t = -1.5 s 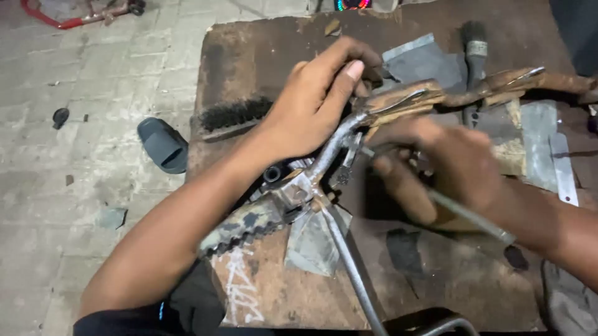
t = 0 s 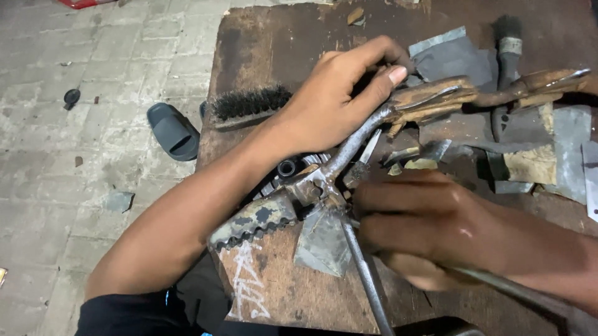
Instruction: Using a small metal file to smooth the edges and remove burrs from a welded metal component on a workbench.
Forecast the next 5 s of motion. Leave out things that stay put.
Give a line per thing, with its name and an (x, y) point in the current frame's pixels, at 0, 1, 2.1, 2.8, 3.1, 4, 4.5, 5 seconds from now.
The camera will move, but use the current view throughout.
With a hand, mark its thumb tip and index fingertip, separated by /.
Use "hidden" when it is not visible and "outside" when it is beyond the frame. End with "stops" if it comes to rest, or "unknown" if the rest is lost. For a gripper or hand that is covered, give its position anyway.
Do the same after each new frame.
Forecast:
small long-handled wire brush: (458, 269) (447, 253) (457, 250) (449, 277) (445, 272) (456, 260) (460, 248) (458, 258)
left hand: (402, 71)/(405, 75) (406, 71)/(408, 77) (406, 73)/(406, 81) (407, 73)/(406, 83) (408, 75)/(405, 83) (409, 72)/(401, 91) stops
right hand: (371, 254)/(386, 260) (386, 202)/(387, 231) (370, 203)/(378, 214) (358, 245)/(366, 252) (367, 245)/(372, 252) (381, 219)/(398, 243) (387, 204)/(386, 216) (385, 221)/(393, 237)

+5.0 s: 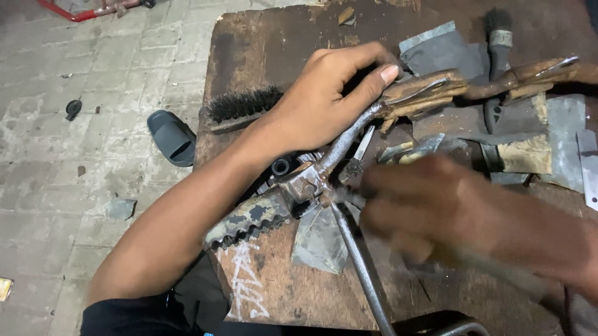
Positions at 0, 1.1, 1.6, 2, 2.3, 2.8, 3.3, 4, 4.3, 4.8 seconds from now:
small long-handled wire brush: (450, 249) (449, 251) (453, 247) (449, 240) (450, 240) (447, 242) (432, 250) (440, 254) (428, 245) (438, 239)
right hand: (378, 215)/(386, 231) (377, 227)/(421, 247) (369, 228)/(421, 248) (369, 234)/(410, 247) (382, 223)/(384, 222) (387, 206)/(383, 235) (362, 218)/(381, 241) (378, 217)/(376, 241) (378, 221)/(381, 241) (370, 229)/(388, 236)

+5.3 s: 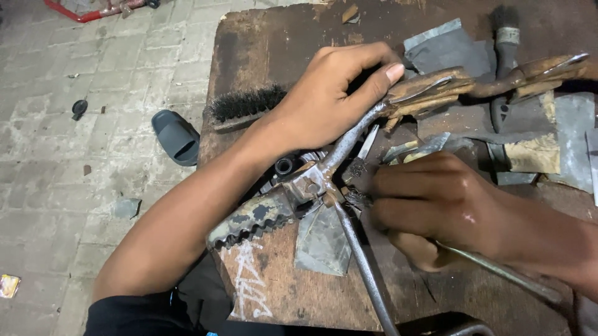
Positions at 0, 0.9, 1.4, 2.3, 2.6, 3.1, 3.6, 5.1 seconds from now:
small long-handled wire brush: (452, 249) (432, 245) (438, 253) (431, 246) (430, 245) (432, 232) (441, 249) (435, 244)
right hand: (391, 231)/(396, 234) (374, 201)/(379, 221) (381, 207)/(396, 230) (377, 200)/(385, 219) (378, 199)/(383, 219) (381, 190)/(384, 208) (391, 233)/(388, 222) (379, 199)/(388, 220)

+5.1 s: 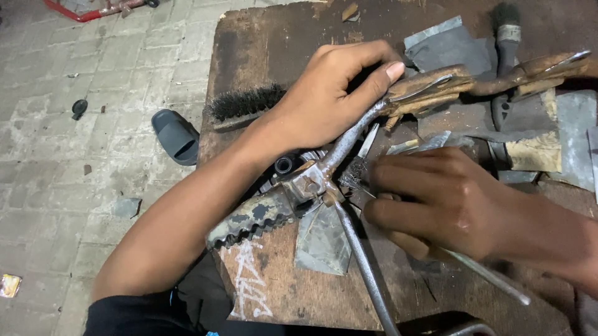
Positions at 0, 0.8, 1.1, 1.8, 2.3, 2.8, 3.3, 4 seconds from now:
small long-handled wire brush: (435, 244) (433, 242) (430, 236) (432, 237) (455, 224) (458, 248) (464, 245) (461, 225)
right hand: (379, 198)/(389, 220) (396, 192)/(397, 224) (378, 190)/(390, 211) (384, 192)/(387, 212) (406, 209)/(388, 213) (393, 217)/(411, 239) (412, 226)/(390, 226) (387, 217)/(371, 195)

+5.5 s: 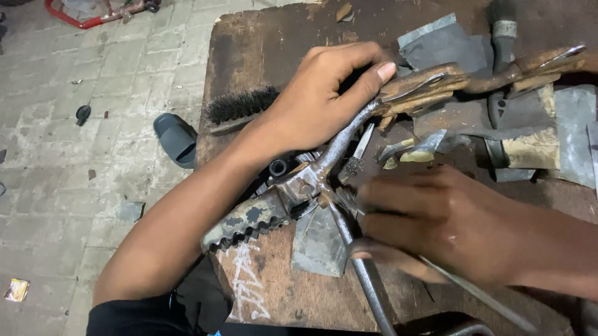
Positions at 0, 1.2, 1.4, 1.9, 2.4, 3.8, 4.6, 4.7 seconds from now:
small long-handled wire brush: (439, 270) (439, 267) (435, 263) (447, 259) (446, 243) (435, 267) (457, 262) (449, 242)
right hand: (352, 252)/(377, 249) (351, 240)/(379, 256) (360, 225)/(380, 234) (358, 235)/(375, 242) (361, 213)/(390, 223) (348, 235)/(377, 242) (368, 229)/(395, 247) (377, 214)/(375, 228)

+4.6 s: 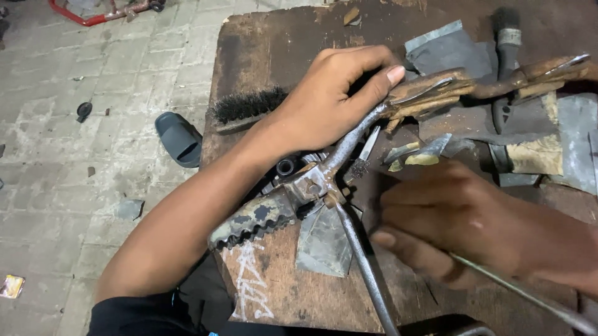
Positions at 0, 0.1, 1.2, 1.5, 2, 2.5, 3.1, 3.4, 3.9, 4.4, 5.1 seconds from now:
small long-handled wire brush: (465, 263) (458, 242) (458, 261) (454, 264) (430, 255) (457, 261) (453, 272) (437, 295) (439, 291) (427, 252) (435, 248)
right hand: (377, 229)/(403, 247) (388, 213)/(384, 228) (368, 237)/(393, 255) (364, 238)/(388, 248) (355, 235)/(378, 231) (399, 242)/(377, 250) (399, 236)/(383, 248) (401, 310)/(388, 280) (390, 290)/(397, 265) (376, 245)/(378, 230) (381, 225)/(372, 216)

